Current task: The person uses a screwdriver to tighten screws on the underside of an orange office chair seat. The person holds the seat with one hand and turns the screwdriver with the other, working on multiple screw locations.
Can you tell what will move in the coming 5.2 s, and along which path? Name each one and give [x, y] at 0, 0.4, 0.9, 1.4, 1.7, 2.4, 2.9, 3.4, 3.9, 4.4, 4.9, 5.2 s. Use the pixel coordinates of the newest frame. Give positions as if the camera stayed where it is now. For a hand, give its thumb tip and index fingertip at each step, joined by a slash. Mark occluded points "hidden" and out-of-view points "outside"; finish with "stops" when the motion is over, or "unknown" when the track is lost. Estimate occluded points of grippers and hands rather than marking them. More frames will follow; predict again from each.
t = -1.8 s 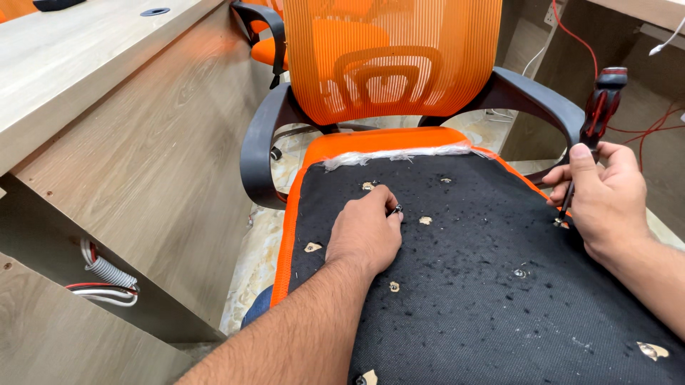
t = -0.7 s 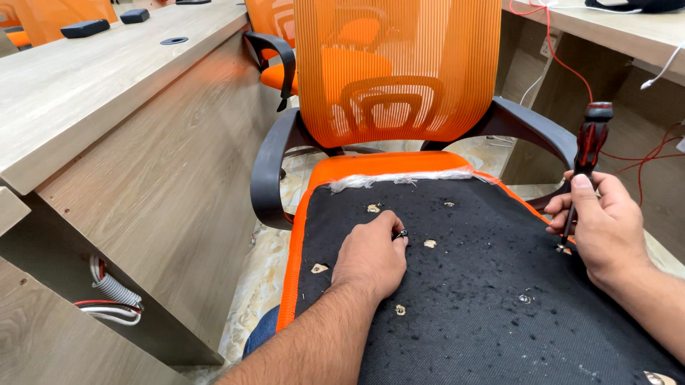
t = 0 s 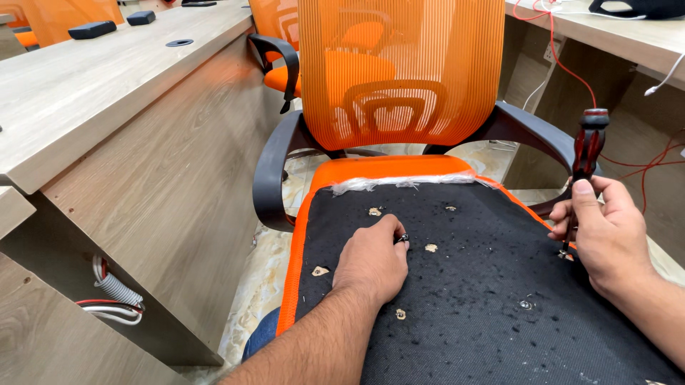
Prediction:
red and black screwdriver: [584, 166] [589, 167] [593, 167] [592, 167] [587, 166] [601, 166] [588, 164] [568, 163] [615, 167] [607, 165] [601, 165] [610, 166]
right hand: [581, 184]/[575, 185] [581, 183]/[577, 185] [579, 185]/[577, 185] [589, 182]/[577, 186] [585, 182]/[571, 187] [593, 181]/[586, 183] [578, 184]/[573, 185] [562, 202]/[557, 203] [581, 209]/[569, 218] [572, 213]/[563, 216] [569, 220]/[571, 213] [570, 218]/[573, 216]

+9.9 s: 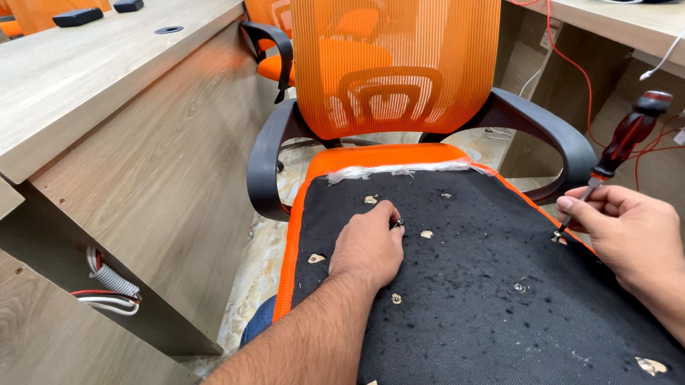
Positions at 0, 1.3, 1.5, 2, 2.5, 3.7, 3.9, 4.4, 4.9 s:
red and black screwdriver: [613, 156] [608, 151] [606, 151] [616, 154] [613, 152] [609, 150] [603, 149] stops

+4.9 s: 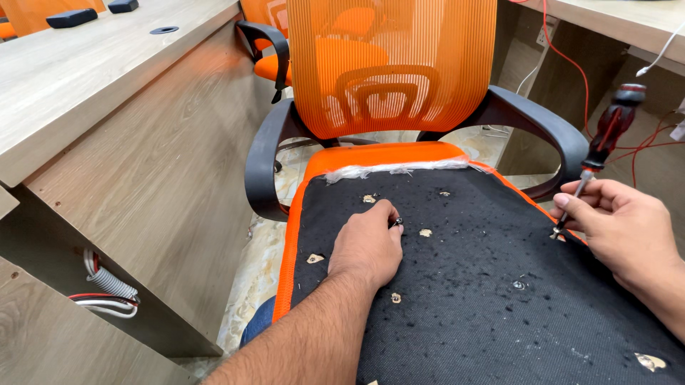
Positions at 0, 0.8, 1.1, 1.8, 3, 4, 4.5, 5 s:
red and black screwdriver: [600, 148] [583, 148] [599, 150] [596, 149] [601, 149] [617, 153] [580, 151] [579, 150]
right hand: [565, 199]/[564, 195] [561, 200]/[554, 205] [568, 199]/[554, 199] [566, 207]/[555, 204] [565, 206]/[558, 202] [569, 204]/[560, 196] [556, 205]/[549, 208] [560, 205]/[552, 207]

